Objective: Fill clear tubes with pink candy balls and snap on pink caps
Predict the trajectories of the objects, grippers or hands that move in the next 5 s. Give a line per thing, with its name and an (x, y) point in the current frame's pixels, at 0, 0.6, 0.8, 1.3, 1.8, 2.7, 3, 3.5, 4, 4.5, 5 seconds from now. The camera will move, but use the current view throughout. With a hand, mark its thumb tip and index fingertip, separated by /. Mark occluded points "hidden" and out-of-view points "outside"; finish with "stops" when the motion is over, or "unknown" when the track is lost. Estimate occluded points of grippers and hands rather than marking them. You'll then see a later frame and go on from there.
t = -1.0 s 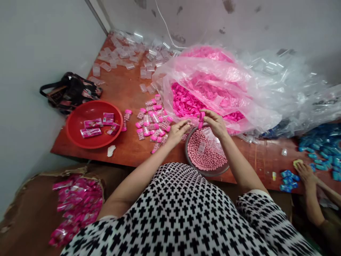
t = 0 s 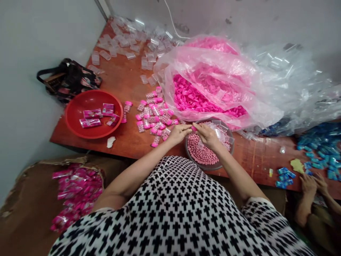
clear tube of pink candy: (190, 129) (193, 135) (191, 140) (168, 126) hidden hidden hidden hidden hidden hidden hidden
pink cap: (194, 128) (198, 134) (196, 140) (174, 126) hidden hidden hidden hidden hidden hidden hidden
clear candy tube: hidden hidden hidden hidden hidden (200, 140) (201, 136) (201, 139) (202, 139) (200, 135) (183, 126)
left hand: (194, 130)/(196, 128) (194, 136)/(197, 133) (194, 140)/(197, 138) (175, 129)/(175, 123) (190, 128)/(192, 125) (197, 140)/(200, 140) (197, 137)/(204, 134) (201, 142)/(203, 138) (201, 142)/(204, 139) (197, 138)/(200, 137) (184, 126)/(186, 124)
right hand: (196, 132)/(191, 124) (200, 133)/(195, 134) (197, 137)/(193, 138) (194, 125)/(192, 124) (221, 101)/(217, 100) (202, 147)/(200, 145) (201, 143)/(203, 140) (204, 144)/(204, 135) (202, 144)/(202, 141) (205, 133)/(203, 130) (185, 109)/(186, 108)

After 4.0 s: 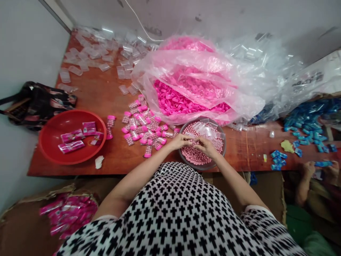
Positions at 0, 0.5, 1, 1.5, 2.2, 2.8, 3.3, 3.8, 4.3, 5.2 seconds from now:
clear candy tube: (193, 141) (190, 138) (171, 132) (169, 126) (174, 133) (177, 149) (147, 131) hidden hidden hidden
pink cap: hidden hidden (171, 110) (171, 122) (178, 132) (182, 147) (154, 128) hidden hidden hidden
clear candy tube: hidden hidden hidden hidden hidden hidden hidden (192, 133) (197, 144) (192, 147)
left hand: (192, 145)/(196, 141) (188, 142)/(191, 139) (172, 132)/(175, 129) (170, 128)/(171, 123) (176, 134)/(178, 129) (179, 149)/(182, 145) (152, 134)/(151, 126) (181, 139)/(184, 134) (195, 144)/(196, 145) (193, 149)/(193, 145)
right hand: (194, 146)/(193, 143) (195, 135)/(193, 132) (172, 114)/(173, 112) (172, 124)/(170, 119) (179, 137)/(178, 131) (180, 146)/(177, 147) (165, 128)/(163, 129) (190, 140)/(190, 134) (198, 149)/(198, 148) (206, 155)/(205, 155)

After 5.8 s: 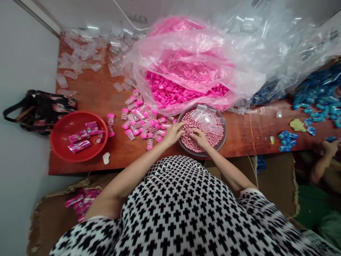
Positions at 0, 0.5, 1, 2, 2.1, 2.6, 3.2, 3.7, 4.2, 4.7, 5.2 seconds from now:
clear candy tube: (184, 129) (191, 131) (184, 128) (161, 108) (163, 107) (172, 114) (173, 123) (167, 123) (171, 134) (148, 124) hidden
pink cap: hidden hidden hidden (172, 99) (170, 101) (178, 108) (177, 122) (170, 119) (176, 133) (154, 122) hidden
left hand: (185, 130)/(187, 124) (190, 134)/(192, 130) (183, 131)/(186, 128) (160, 108)/(162, 105) (161, 107)/(164, 104) (171, 116)/(173, 113) (176, 125)/(179, 121) (169, 123)/(172, 118) (174, 134)/(177, 130) (154, 126)/(154, 120) (191, 125)/(191, 119)
right hand: (190, 134)/(190, 131) (195, 134)/(192, 130) (189, 125)/(185, 121) (164, 94)/(169, 93) (166, 100)/(169, 98) (177, 113)/(178, 106) (176, 128)/(179, 125) (182, 126)/(179, 117) (175, 132)/(172, 133) (195, 111)/(195, 107) (198, 118)/(199, 114)

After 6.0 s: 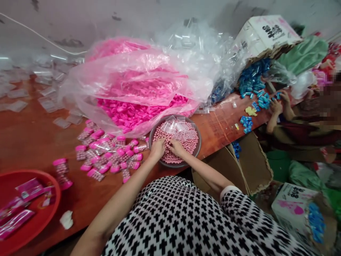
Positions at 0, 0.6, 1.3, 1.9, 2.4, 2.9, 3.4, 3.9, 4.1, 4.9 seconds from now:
clear candy tube: (165, 142) (164, 143) (156, 145) (164, 146) (166, 145) (164, 149) (147, 145) (128, 145) (125, 140) (156, 141)
pink cap: hidden hidden hidden hidden hidden hidden hidden (138, 109) (138, 118) (159, 137)
left hand: (163, 143)/(168, 142) (166, 147)/(167, 140) (161, 147)/(160, 145) (163, 148)/(164, 144) (165, 148)/(167, 143) (164, 150)/(166, 145) (148, 146)/(152, 141) (127, 143)/(132, 139) (121, 138)/(126, 133) (155, 147)/(157, 139)
right hand: (169, 146)/(168, 146) (170, 146)/(169, 138) (177, 149)/(177, 148) (165, 151)/(167, 146) (168, 151)/(163, 144) (167, 152)/(165, 148) (152, 123)/(152, 120) (136, 111)/(137, 109) (137, 120)/(141, 116) (161, 142)/(155, 136)

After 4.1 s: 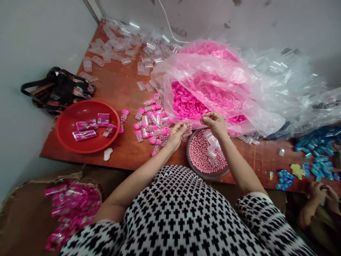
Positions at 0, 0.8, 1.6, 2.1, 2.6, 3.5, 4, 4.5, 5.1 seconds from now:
clear candy tube: (187, 129) (207, 144) (200, 148) (195, 152) (170, 128) hidden hidden hidden hidden
pink cap: (204, 117) (216, 145) (205, 146) (200, 151) (177, 128) hidden hidden hidden hidden
clear candy tube: hidden hidden hidden hidden hidden (211, 146) (196, 150) (204, 150) (210, 154)
left hand: (188, 127)/(188, 123) (206, 149)/(207, 143) (202, 149)/(203, 142) (197, 152)/(200, 148) (173, 134)/(173, 126) (210, 149)/(211, 146) (199, 152)/(200, 151) (202, 153)/(204, 148) (208, 156)/(209, 152)
right hand: (203, 118)/(206, 117) (216, 150)/(214, 141) (214, 159)/(211, 146) (202, 152)/(198, 150) (195, 141)/(189, 140) (216, 147)/(217, 146) (204, 156)/(204, 157) (204, 156)/(206, 151) (209, 161)/(209, 155)

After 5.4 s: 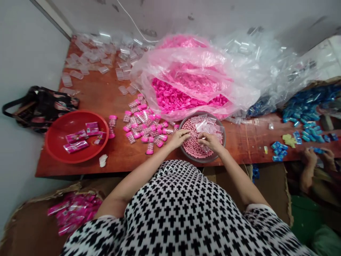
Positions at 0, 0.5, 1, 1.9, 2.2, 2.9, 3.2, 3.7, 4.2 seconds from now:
clear candy tube: (190, 134) (174, 128) (170, 122) (180, 129) (176, 130) (173, 134) (157, 124) hidden hidden
pink cap: hidden hidden (180, 94) (184, 127) (179, 127) (177, 132) (164, 123) hidden hidden
clear candy tube: hidden hidden hidden hidden hidden hidden (200, 127) (196, 132) (178, 136)
left hand: (191, 136)/(193, 133) (177, 129)/(179, 128) (169, 123)/(172, 120) (181, 129)/(183, 126) (178, 130)/(180, 127) (173, 132)/(176, 130) (164, 126)/(163, 120) (194, 136)/(196, 132) (179, 139)/(182, 135)
right hand: (198, 139)/(198, 138) (182, 101)/(181, 102) (178, 98)/(178, 95) (187, 131)/(183, 125) (192, 131)/(188, 127) (178, 127)/(173, 132) (196, 126)/(199, 124) (197, 134)/(196, 131) (191, 139)/(189, 138)

